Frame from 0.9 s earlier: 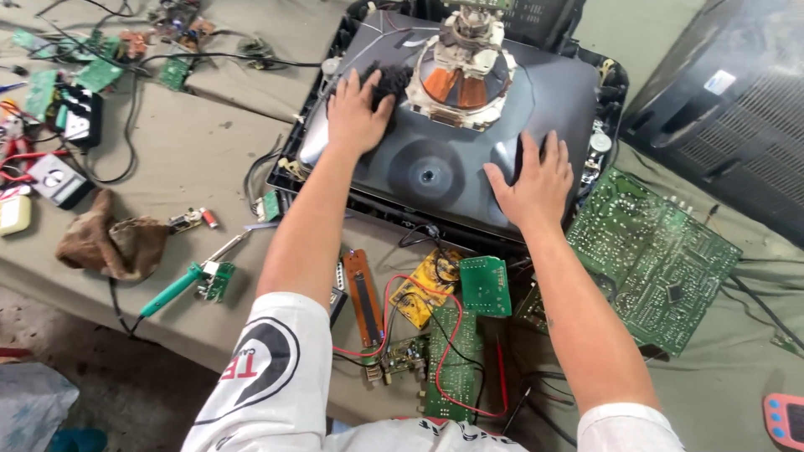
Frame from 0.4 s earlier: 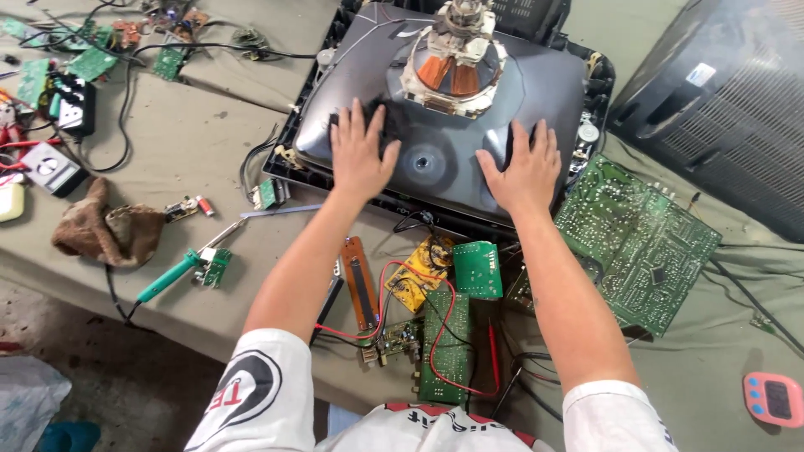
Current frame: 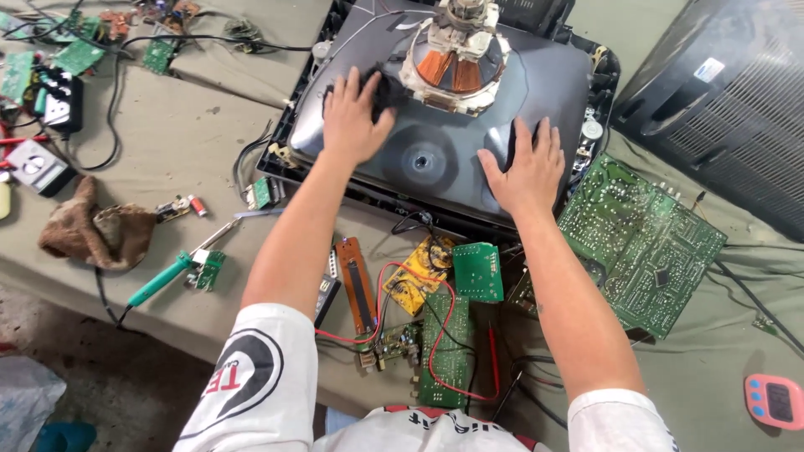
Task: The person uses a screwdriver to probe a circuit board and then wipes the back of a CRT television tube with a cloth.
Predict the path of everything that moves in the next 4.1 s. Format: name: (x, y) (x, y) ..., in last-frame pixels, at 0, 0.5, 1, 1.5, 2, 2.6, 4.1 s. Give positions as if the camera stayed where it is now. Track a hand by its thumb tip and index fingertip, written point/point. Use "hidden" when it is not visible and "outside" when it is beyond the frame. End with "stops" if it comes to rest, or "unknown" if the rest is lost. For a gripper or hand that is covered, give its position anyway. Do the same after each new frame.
black fuzzy cloth: (371, 95) (370, 78) (364, 106) (376, 92) (386, 117) (383, 80) (371, 96)
left hand: (393, 108)/(377, 72) (378, 84)/(364, 57) (383, 123)/(363, 90) (398, 111)/(367, 71) (410, 142)/(379, 97) (411, 103)/(374, 59) (389, 116)/(356, 83)

